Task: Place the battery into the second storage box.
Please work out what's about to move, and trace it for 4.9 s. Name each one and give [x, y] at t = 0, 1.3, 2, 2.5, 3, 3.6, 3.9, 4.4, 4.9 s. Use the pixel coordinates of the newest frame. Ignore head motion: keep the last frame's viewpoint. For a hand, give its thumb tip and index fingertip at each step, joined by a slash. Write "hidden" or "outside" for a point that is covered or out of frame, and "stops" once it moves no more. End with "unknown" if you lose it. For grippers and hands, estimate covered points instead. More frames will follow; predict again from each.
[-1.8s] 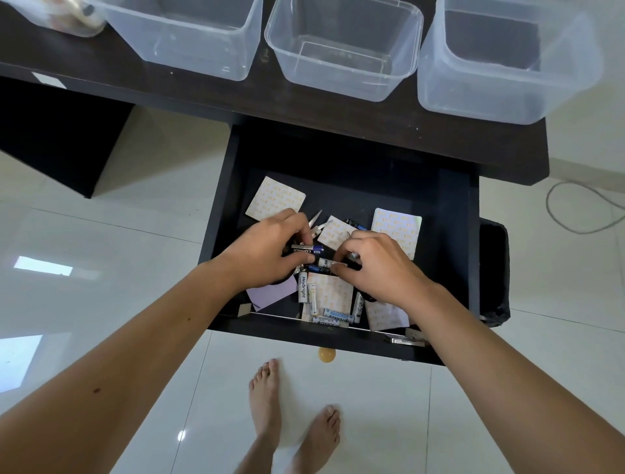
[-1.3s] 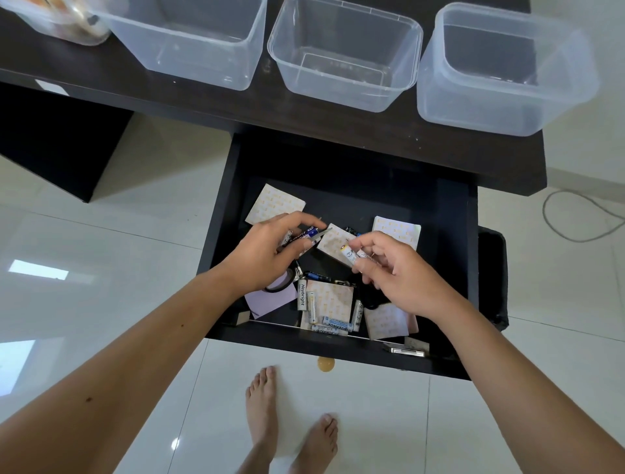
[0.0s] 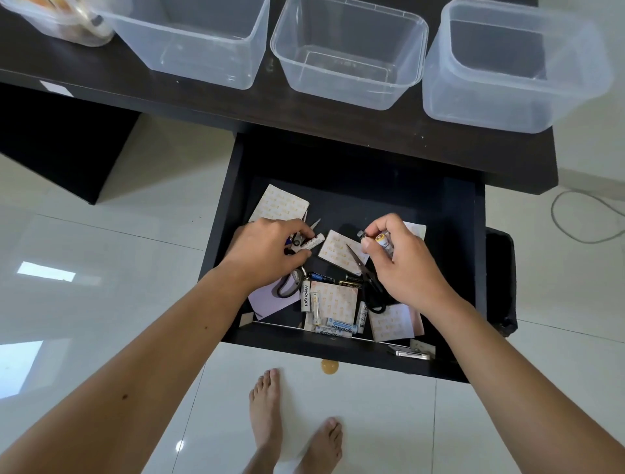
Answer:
bunch of batteries: [304, 242] [304, 217] [295, 231] [286, 246] [292, 283] [297, 270] [298, 259] [297, 258] [325, 263]
bunch of batteries: [381, 242] [353, 269] [338, 291] [350, 292] [358, 287] [391, 279] [388, 275] [378, 276] [406, 275]
left hand: [311, 246]/[311, 228] [304, 217]/[324, 190] [307, 238]/[311, 225] [314, 263]/[300, 253] [306, 311]/[320, 291] [321, 293]/[318, 279] [321, 276]/[315, 264] [319, 277]/[313, 262] [349, 284]/[339, 273]
right hand: [366, 238]/[365, 233] [332, 273]/[335, 269] [311, 318]/[316, 293] [324, 311]/[308, 281] [339, 304]/[340, 291] [375, 275]/[372, 275] [362, 285]/[361, 280] [356, 288]/[357, 276] [380, 280]/[368, 264]

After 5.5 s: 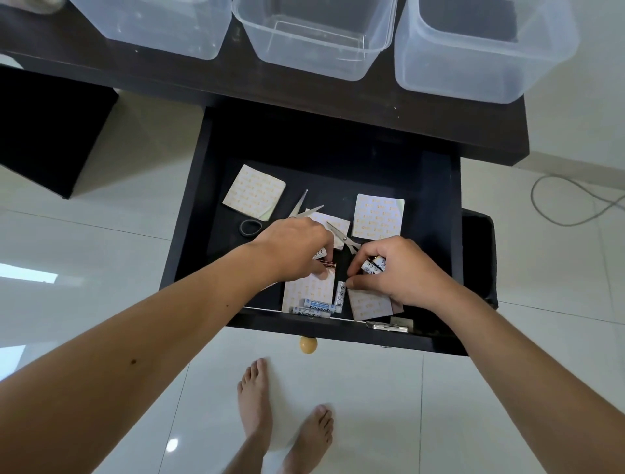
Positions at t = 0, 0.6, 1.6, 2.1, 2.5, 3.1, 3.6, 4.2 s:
bunch of batteries: [321, 257] [287, 253] [294, 286] [249, 227] [246, 222] [234, 229] [197, 216] [239, 222]
bunch of batteries: [374, 265] [361, 279] [368, 259] [324, 289] [331, 289] [324, 238] [306, 238] [305, 241]
large scissors with black and grey handles: [292, 217] [292, 217] [292, 217] [292, 217] [292, 217] [292, 217] [275, 226] [279, 231]
left hand: [330, 269]/[330, 253] [306, 270]/[320, 258] [311, 302]/[316, 295] [268, 228]/[271, 226] [264, 221]/[280, 203] [254, 226]/[268, 211] [233, 224]/[234, 220] [263, 228]/[263, 218]
right hand: [344, 283]/[351, 276] [339, 302]/[334, 281] [348, 273]/[346, 261] [302, 309]/[296, 303] [310, 308]/[310, 305] [306, 255]/[301, 247] [278, 255]/[288, 243] [283, 251]/[290, 245]

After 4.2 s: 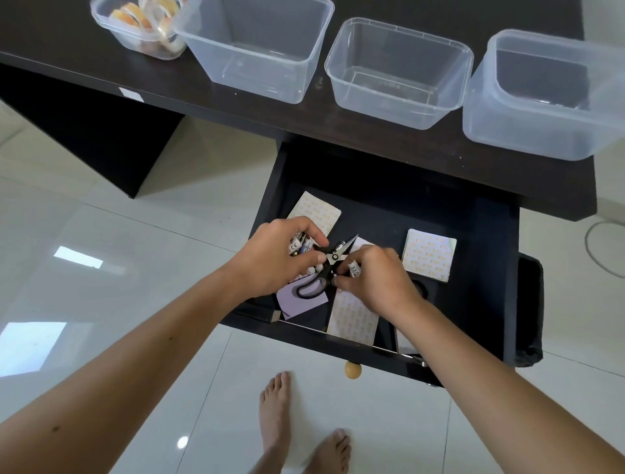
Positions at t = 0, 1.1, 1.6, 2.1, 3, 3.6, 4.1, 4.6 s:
bunch of batteries: [302, 246] [334, 255] [329, 251] [323, 248] [286, 214] [285, 223] [287, 238] [269, 236]
bunch of batteries: [354, 269] [400, 280] [398, 281] [399, 278] [357, 274] [354, 282] [372, 269] [356, 262]
large scissors with black and grey handles: [334, 258] [342, 282] stops
left hand: [322, 255]/[324, 245] [344, 272]/[346, 247] [345, 270]/[337, 233] [345, 270]/[331, 249] [312, 214]/[312, 216] [309, 234]/[305, 224] [314, 249]/[312, 243] [297, 242]/[295, 237]
right hand: [333, 275]/[339, 270] [374, 284]/[384, 281] [372, 285]/[382, 281] [374, 281]/[373, 264] [322, 291]/[337, 279] [327, 303]/[328, 278] [345, 288]/[357, 275] [329, 275]/[337, 270]

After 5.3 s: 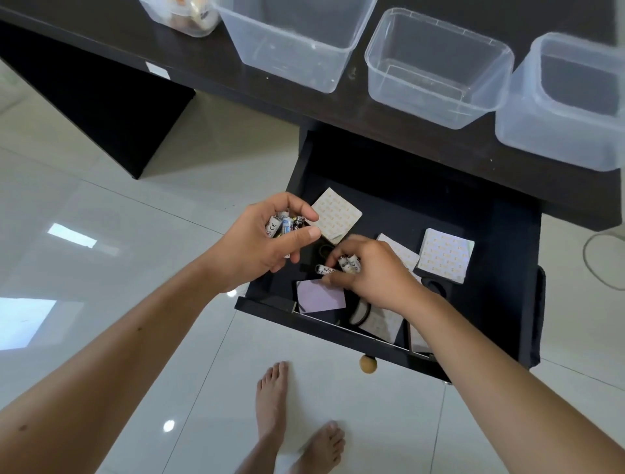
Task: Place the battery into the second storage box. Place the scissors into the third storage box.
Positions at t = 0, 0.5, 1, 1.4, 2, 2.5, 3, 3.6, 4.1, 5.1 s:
bunch of batteries: [285, 225] [282, 169] outside outside [269, 1] [275, 47] stops
bunch of batteries: [349, 264] [391, 189] [329, 14] [323, 9] [317, 57] stops
large scissors with black and grey handles: [357, 303] [357, 303] [357, 303] [357, 303] [357, 303] [357, 303] [357, 303] [356, 270] [361, 277] [353, 231]
small black-handled scissors: [415, 272] [415, 272] [415, 272] [415, 272] [415, 272] [415, 272] [415, 272] [414, 279] [423, 277] [442, 261]
left hand: [316, 232]/[312, 222] [319, 165]/[303, 154] outside outside outside outside [376, 272]/[379, 258] [369, 298]/[364, 256] [369, 302]/[370, 265] [365, 251]/[371, 223]
right hand: [322, 278]/[328, 268] [358, 198]/[368, 182] outside outside outside [444, 43]/[452, 24] [451, 289]/[456, 275] [425, 296]/[427, 276] [423, 293]/[427, 278] [429, 278]/[442, 251]

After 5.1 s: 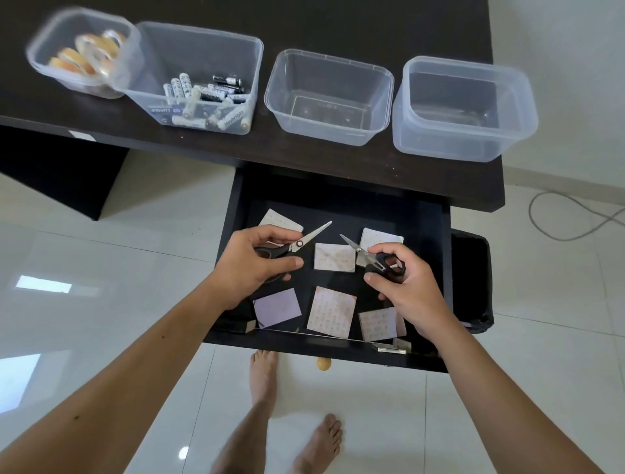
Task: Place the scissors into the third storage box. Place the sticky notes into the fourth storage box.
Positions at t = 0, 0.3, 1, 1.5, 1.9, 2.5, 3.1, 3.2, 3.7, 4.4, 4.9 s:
large scissors with black and grey handles: [291, 247] [299, 193] [330, 116] [320, 112] stops
small black-handled scissors: [373, 259] [385, 250] [405, 208] [342, 89] [338, 121] stops
square patterned sticky note pad, pink edge: [332, 313] [332, 313] [332, 313] [332, 313] [332, 313] [332, 313] [330, 314] [331, 310] [325, 283] [312, 266] [263, 244]
square white patterned sticky note pad: [380, 244] [380, 244] [380, 244] [380, 244] [380, 244] [380, 244] [377, 251] [377, 252] [384, 254] [331, 264] [267, 248]
left hand: [301, 265]/[302, 240] [307, 206]/[302, 188] [337, 110]/[340, 83] [275, 193]/[271, 175] [300, 253]/[301, 231] [328, 309]/[336, 279] [321, 316]/[328, 294] [323, 312]/[328, 293] [316, 272]/[321, 262] [307, 243]/[319, 235] [255, 252]/[260, 223]
right hand: [364, 276]/[368, 252] [367, 257]/[376, 242] [390, 211]/[394, 195] [328, 87]/[329, 77] [330, 97]/[331, 83] [379, 262]/[378, 251] [372, 266]/[387, 227] [371, 268]/[384, 230] [393, 254]/[383, 234] [336, 253]/[334, 229] [288, 239]/[292, 226]

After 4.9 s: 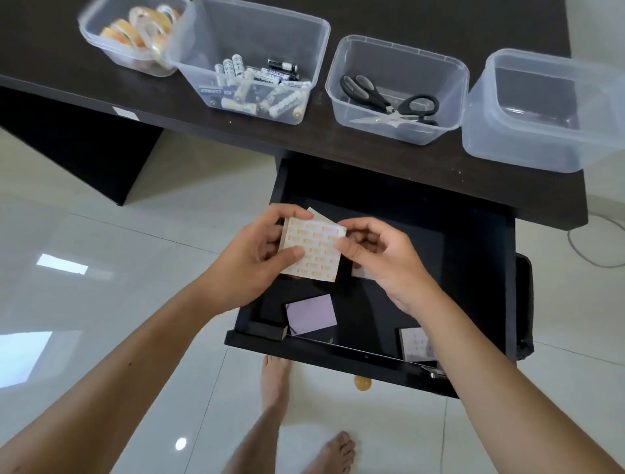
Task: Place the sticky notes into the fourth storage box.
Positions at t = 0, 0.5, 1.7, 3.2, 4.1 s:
square patterned sticky note pad, pink edge: [309, 244] [256, 211] [358, 252] [349, 243] [340, 241]
square white patterned sticky note pad: [312, 249] [262, 219] hidden hidden hidden
square cream sticky note pad, green edge: [318, 233] [316, 234] [358, 262] [349, 254] [345, 249]
small purple sticky note pad: [311, 314] [311, 314] [311, 314] [371, 241] [349, 240]
small lilac patterned sticky note pad: [362, 271] [362, 271] [362, 271] [362, 271] [393, 258]
left hand: [300, 252]/[308, 221] [251, 223]/[250, 196] [350, 274]/[349, 232] [344, 268]/[346, 218] [343, 265]/[345, 225]
right hand: [337, 242]/[338, 227] [307, 259]/[328, 222] [384, 262]/[387, 236] [393, 241]/[392, 229] [397, 265]/[403, 249]

